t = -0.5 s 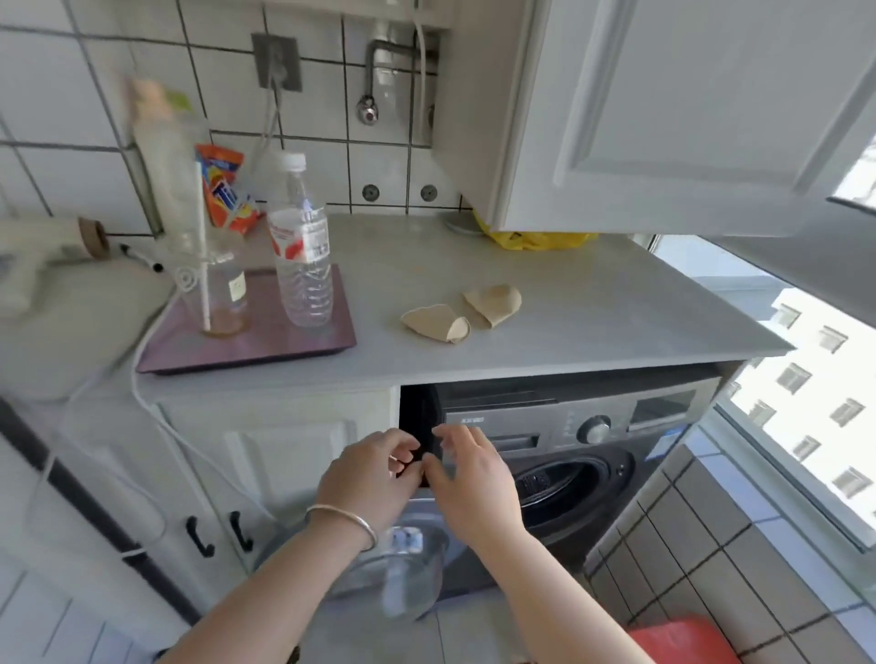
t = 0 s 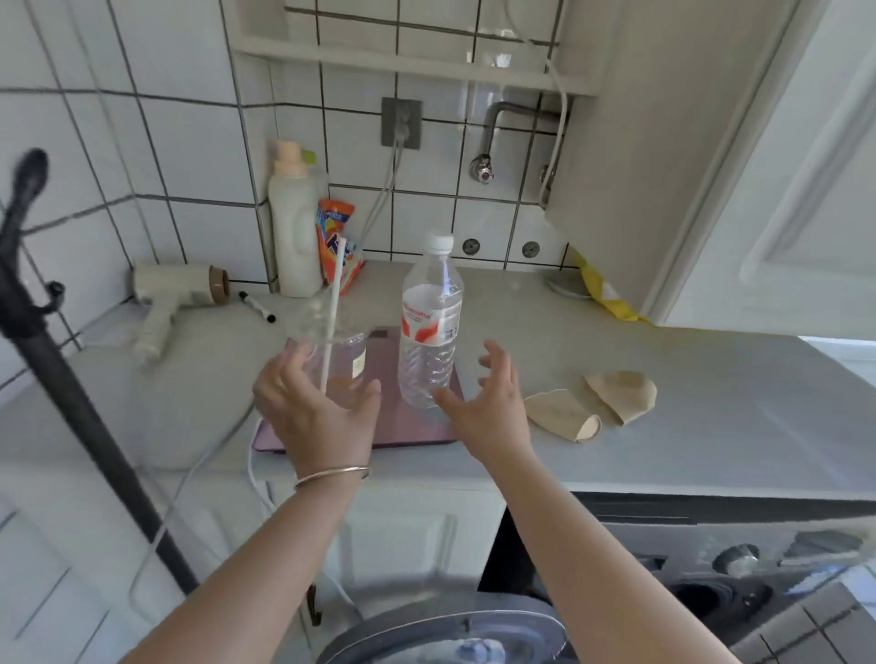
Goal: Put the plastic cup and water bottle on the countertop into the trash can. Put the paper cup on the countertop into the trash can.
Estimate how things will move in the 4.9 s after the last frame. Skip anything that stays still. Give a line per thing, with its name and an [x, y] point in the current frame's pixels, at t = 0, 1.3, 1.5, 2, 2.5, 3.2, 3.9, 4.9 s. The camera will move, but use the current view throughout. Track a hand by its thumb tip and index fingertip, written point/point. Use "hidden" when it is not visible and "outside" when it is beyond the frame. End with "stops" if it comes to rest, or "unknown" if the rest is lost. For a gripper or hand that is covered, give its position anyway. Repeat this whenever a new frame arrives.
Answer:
clear plastic cup with straw: [333, 367] outside outside outside outside outside stops
water bottle with red label: [430, 329] outside outside outside outside outside stops
left hand: [374, 385]/[310, 353] outside/[434, 647] outside outside outside outside outside [589, 420]/[563, 388]
right hand: [431, 386]/[481, 336] outside outside outside outside outside outside [630, 412]/[649, 388]

